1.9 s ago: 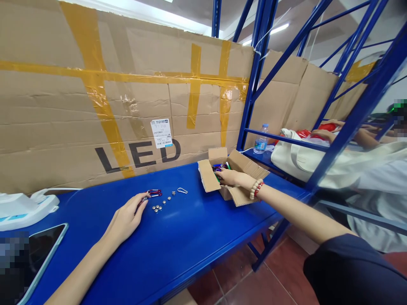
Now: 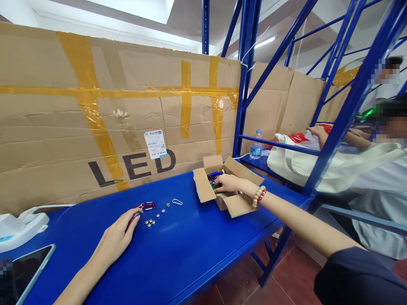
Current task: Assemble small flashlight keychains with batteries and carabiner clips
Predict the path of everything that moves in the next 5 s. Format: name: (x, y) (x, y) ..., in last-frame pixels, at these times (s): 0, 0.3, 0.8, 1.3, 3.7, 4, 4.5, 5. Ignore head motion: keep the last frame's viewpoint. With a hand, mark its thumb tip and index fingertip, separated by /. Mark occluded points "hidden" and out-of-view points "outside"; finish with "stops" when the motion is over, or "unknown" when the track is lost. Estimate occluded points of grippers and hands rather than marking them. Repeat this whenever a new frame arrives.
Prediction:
silver flashlight body: (135, 215) (136, 214) (136, 214) (134, 212) hidden (132, 221) (141, 218) (142, 220)
right hand: (217, 191)/(217, 190) (225, 185)/(221, 185) (221, 179)/(218, 178) (227, 187)/(221, 190) (223, 180)/(217, 186) (223, 191)/(221, 189) (225, 192)/(222, 193) (221, 186)/(218, 187)

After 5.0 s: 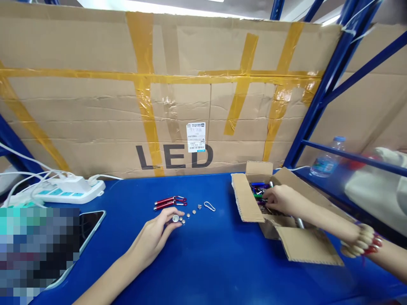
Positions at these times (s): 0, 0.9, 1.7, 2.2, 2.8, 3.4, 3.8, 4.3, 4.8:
silver flashlight body: (174, 219) (178, 230) (180, 224) stops
left hand: (176, 220)/(180, 215) (180, 237)/(185, 227) (183, 232)/(185, 219) (184, 232)/(184, 220) (181, 234)/(184, 220) stops
right hand: (267, 203)/(263, 203) (183, 240)/(178, 237) (262, 209)/(259, 210) (276, 213)/(268, 211) (270, 212)/(259, 211) (267, 213)/(253, 204) (274, 197)/(268, 197) (260, 209)/(253, 203) (257, 205)/(253, 206)

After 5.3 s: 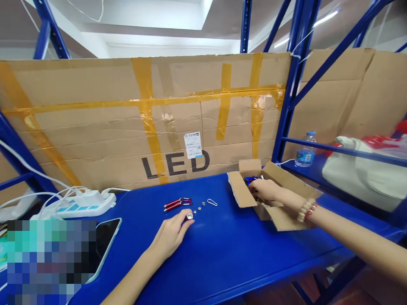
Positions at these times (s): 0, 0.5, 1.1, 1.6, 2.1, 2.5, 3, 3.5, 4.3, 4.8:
silver flashlight body: (189, 217) (191, 218) (191, 220) (193, 218) (191, 216) (188, 214) (179, 207) (184, 211) (186, 214) (189, 220)
small silver flashlight end cap: (203, 204) (203, 204) (203, 204) (203, 204) (203, 204) (203, 204) (203, 204) (201, 206) (190, 213) (193, 219)
left hand: (190, 219)/(193, 216) (194, 222)/(196, 219) (195, 224)/(196, 221) (195, 222)/(196, 219) (193, 220)/(194, 217) (190, 217)/(194, 214) (179, 209)/(184, 206) (184, 213)/(188, 213) (186, 215)/(191, 215) (188, 221)/(192, 221)
right hand: (253, 192)/(251, 194) (198, 216)/(195, 216) (226, 184)/(226, 186) (250, 195)/(255, 197) (247, 184)/(247, 186) (193, 212)/(191, 212) (196, 199)/(196, 198) (201, 204)/(202, 206) (189, 211)/(192, 212) (190, 220)/(194, 219)

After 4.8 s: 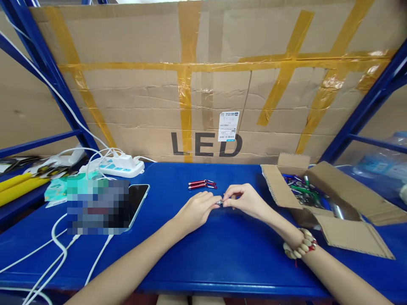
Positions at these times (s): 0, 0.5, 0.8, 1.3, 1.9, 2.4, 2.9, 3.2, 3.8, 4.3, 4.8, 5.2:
silver flashlight body: (218, 202) (216, 198) (214, 194) (216, 200) (215, 200) (213, 198) (218, 202) (217, 203) (216, 200) (216, 195) (203, 190) (209, 195)
silver carabiner clip: (238, 190) (238, 190) (238, 190) (238, 190) (238, 190) (238, 190) (238, 190) (238, 190) (238, 190) (234, 192) (231, 194) (217, 198)
small silver flashlight end cap: (221, 202) (221, 198) (218, 195) (222, 201) (220, 200) (217, 197) (222, 202) (222, 203) (220, 200) (220, 195) (205, 184) (210, 190)
left hand: (218, 204)/(220, 204) (217, 200)/(222, 197) (214, 196)/(221, 195) (217, 200)/(221, 203) (215, 201)/(218, 203) (215, 198)/(221, 198) (219, 204)/(222, 212) (218, 204)/(222, 209) (218, 202)/(221, 201) (217, 196)/(220, 197) (216, 191)/(208, 194) (220, 197)/(213, 200)
right hand: (220, 203)/(223, 203) (218, 200)/(222, 206) (218, 194)/(222, 199) (226, 197)/(224, 199) (217, 200)/(223, 204) (216, 196)/(221, 201) (224, 201)/(224, 201) (221, 202)/(223, 204) (218, 198)/(224, 207) (225, 191)/(227, 194) (237, 198)/(231, 197) (224, 202)/(219, 199)

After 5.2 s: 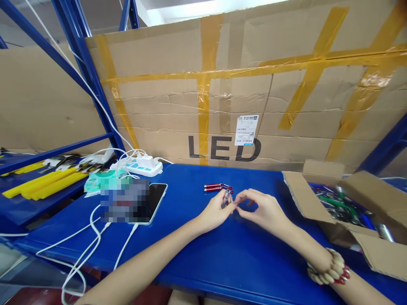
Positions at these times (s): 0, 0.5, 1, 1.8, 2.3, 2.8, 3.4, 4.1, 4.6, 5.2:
silver flashlight body: (226, 198) (221, 193) (227, 197) (232, 196) (234, 203) (233, 202) (230, 201) (233, 196) (234, 199) (241, 205)
silver carabiner clip: (234, 202) (235, 198) (233, 202) (238, 195) hidden hidden hidden hidden (248, 199) (253, 206)
small open cardboard box of parts: (343, 210) (343, 210) (343, 210) (343, 210) (343, 210) (343, 210) (343, 210) (343, 210) (343, 210) (372, 216)
left hand: (237, 201)/(230, 203) (230, 192)/(225, 197) (232, 198)/(228, 203) (235, 198)/(236, 204) (233, 205)/(238, 200) (232, 204)/(238, 197) (236, 203)/(234, 191) (216, 179)/(222, 180) (216, 179)/(222, 181) (211, 175)/(215, 178)
right hand: (242, 206)/(236, 203) (238, 201)/(232, 197) (235, 207)/(231, 205) (242, 197)/(234, 189) (234, 199)/(230, 197) (237, 200)/(239, 214) (235, 199)/(233, 211) (237, 194)/(232, 200) (236, 195)/(232, 201) (274, 193)/(272, 182)

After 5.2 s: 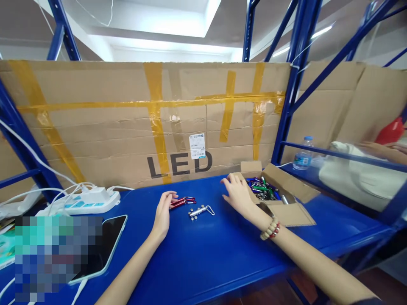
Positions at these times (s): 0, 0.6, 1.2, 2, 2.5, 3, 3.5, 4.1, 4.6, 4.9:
silver flashlight body: (198, 212) (198, 212) (198, 212) (198, 212) (207, 200) hidden hidden hidden hidden hidden
small open cardboard box of parts: (270, 194) (285, 182) (288, 175) stops
left hand: (171, 193)/(176, 194) (178, 196)/(182, 198) (186, 207)/(190, 207) (180, 206)/(182, 198) (193, 213)/(195, 207) (204, 226)/(205, 224) (200, 223)/(198, 222) (196, 223)/(194, 221) (195, 225)/(195, 221) (193, 222)/(192, 221)
right hand: (225, 195)/(222, 186) (262, 187)/(263, 187) (262, 181)/(265, 182) (202, 205)/(204, 204) (207, 201)/(208, 201) (202, 210)/(199, 207) (202, 208)/(200, 206) (196, 211)/(194, 209) (197, 211)/(194, 212) (196, 208)/(193, 208)

